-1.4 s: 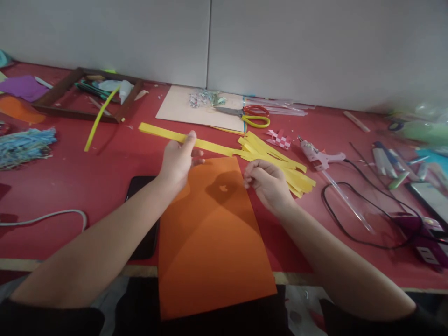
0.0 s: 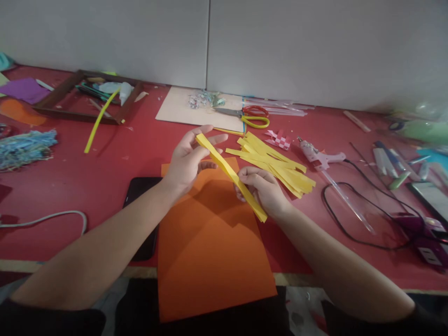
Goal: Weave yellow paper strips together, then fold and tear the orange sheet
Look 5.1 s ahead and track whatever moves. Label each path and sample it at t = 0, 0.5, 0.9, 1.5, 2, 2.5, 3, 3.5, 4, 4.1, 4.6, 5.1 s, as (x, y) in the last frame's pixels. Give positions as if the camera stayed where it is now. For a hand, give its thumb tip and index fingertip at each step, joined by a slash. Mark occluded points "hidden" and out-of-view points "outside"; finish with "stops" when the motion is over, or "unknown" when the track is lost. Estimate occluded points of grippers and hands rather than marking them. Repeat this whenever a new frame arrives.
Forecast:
yellow paper strip: (233, 175) (253, 197) (255, 211) (240, 224) (246, 231) (245, 230) (241, 233) (240, 224) (235, 222) (234, 222) (241, 218) (232, 213)
left hand: (213, 147)/(211, 127) (233, 162)/(233, 160) (233, 174)/(235, 173) (236, 176)/(230, 177) (235, 179)/(231, 184) (233, 176)/(228, 182) (230, 174)/(228, 179) (238, 172)/(228, 180) (236, 173)/(224, 180) (236, 173)/(224, 179) (237, 171)/(225, 179) (236, 177)/(223, 182)
right hand: (239, 178)/(241, 182) (239, 169)/(230, 180) (236, 176)/(234, 182) (235, 172)/(237, 177) (234, 178)/(236, 181) (235, 176)/(239, 180) (237, 175)/(244, 180) (241, 169)/(245, 176) (236, 174)/(246, 181) stops

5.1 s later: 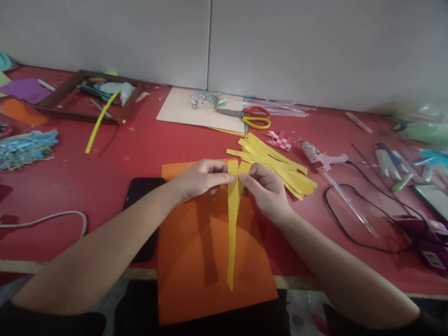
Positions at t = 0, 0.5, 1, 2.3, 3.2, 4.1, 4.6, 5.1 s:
yellow paper strip: (233, 215) (233, 209) (233, 196) (241, 206) (238, 190) (240, 187) (240, 183) (238, 180)
left hand: (237, 178)/(224, 183) (242, 177)/(228, 186) (238, 172)/(224, 180) (238, 177)/(242, 178) (239, 176)/(238, 181) (243, 183)/(239, 185) (238, 173)/(234, 177) (241, 182)/(240, 187)
right hand: (239, 174)/(249, 183) (241, 170)/(250, 182) (239, 174)/(245, 182) (239, 172)/(242, 183) (242, 171)/(244, 181) (241, 171)/(240, 180) (242, 168)/(248, 179) (244, 167)/(244, 176)

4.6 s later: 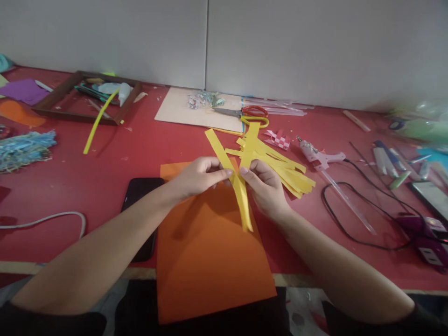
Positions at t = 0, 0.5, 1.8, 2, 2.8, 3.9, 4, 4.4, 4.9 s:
yellow paper strip: (239, 182) (236, 180) (238, 183) (238, 182) (237, 178) (238, 177) (237, 176) (236, 169) (235, 168)
left hand: (236, 173)/(232, 176) (239, 181)/(238, 186) (241, 182)/(238, 179) (239, 178)/(237, 178) (241, 177)/(240, 180) (239, 179)/(241, 180) (238, 177)/(240, 180) (243, 182)/(241, 188) (242, 180)/(242, 184)
right hand: (240, 167)/(246, 178) (242, 166)/(242, 175) (242, 171)/(242, 181) (242, 170)/(244, 181) (241, 171)/(244, 181) (243, 170)/(245, 182) (243, 169)/(246, 181) (242, 172)/(244, 186) (239, 175)/(243, 186)

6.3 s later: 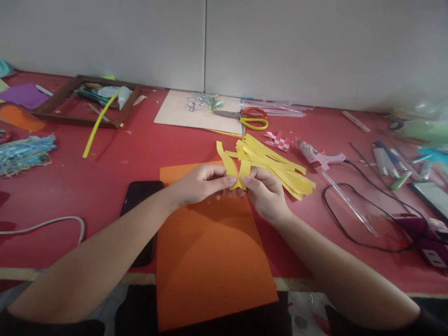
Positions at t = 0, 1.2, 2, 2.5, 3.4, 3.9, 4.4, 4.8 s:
yellow paper strip: (234, 171) (237, 166) (262, 154) (263, 158) hidden hidden hidden hidden
orange paper sheet: (211, 240) (211, 240) (211, 240) (205, 241) (243, 193) (250, 160) (263, 187) (233, 193)
left hand: (240, 180)/(239, 189) (243, 192)/(236, 195) (242, 210)/(229, 212) (216, 177)/(205, 164) (205, 146)/(204, 147) (196, 146)/(193, 144) (208, 167)/(213, 164) (205, 167)/(211, 154)
right hand: (243, 177)/(246, 188) (237, 177)/(243, 189) (258, 159)/(255, 161) (270, 167)/(269, 157) (274, 158)/(267, 156) (289, 160)/(285, 159) (322, 153)/(294, 152) (256, 197)/(233, 194)

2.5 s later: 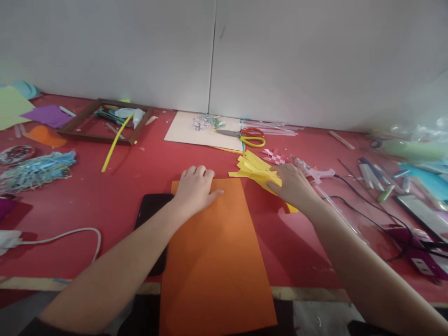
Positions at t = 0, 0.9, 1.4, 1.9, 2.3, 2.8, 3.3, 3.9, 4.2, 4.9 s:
orange paper sheet: (214, 250) (247, 205) (252, 176) (265, 199) (239, 205) (237, 205) (237, 208) (235, 204) (234, 204) (233, 208)
left hand: (221, 190)/(211, 178) (213, 162)/(211, 163) (203, 162)/(201, 160) (214, 181)/(218, 178) (212, 180)/(217, 169) (215, 174)/(214, 161) (200, 155)/(196, 149) (228, 197)/(223, 170) (225, 208)/(221, 171) (201, 178)/(209, 171)
right hand: (269, 180)/(268, 171) (272, 173)/(266, 171) (286, 175)/(282, 174) (313, 170)/(290, 168) (259, 209)/(239, 206) (247, 214)/(230, 210) (251, 216)/(231, 197) (241, 203)/(232, 199) (243, 204)/(235, 195) (240, 218)/(231, 192)

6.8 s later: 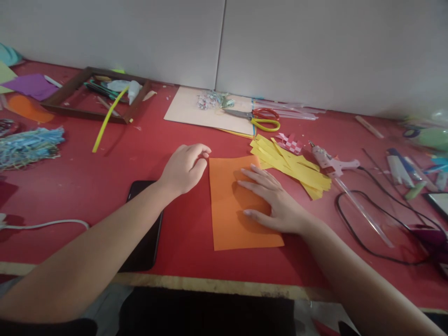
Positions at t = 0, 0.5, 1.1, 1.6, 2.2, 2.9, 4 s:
left hand: (202, 159)/(211, 154) (214, 175)/(210, 157) (217, 174)/(218, 167) (234, 222)/(239, 171) (239, 230)/(241, 176) stops
right hand: (245, 211)/(236, 182) (244, 211)/(235, 183) (244, 211)/(236, 183) (243, 212)/(236, 183) (244, 211)/(235, 182) (256, 192)/(250, 176) (273, 207)/(264, 196)

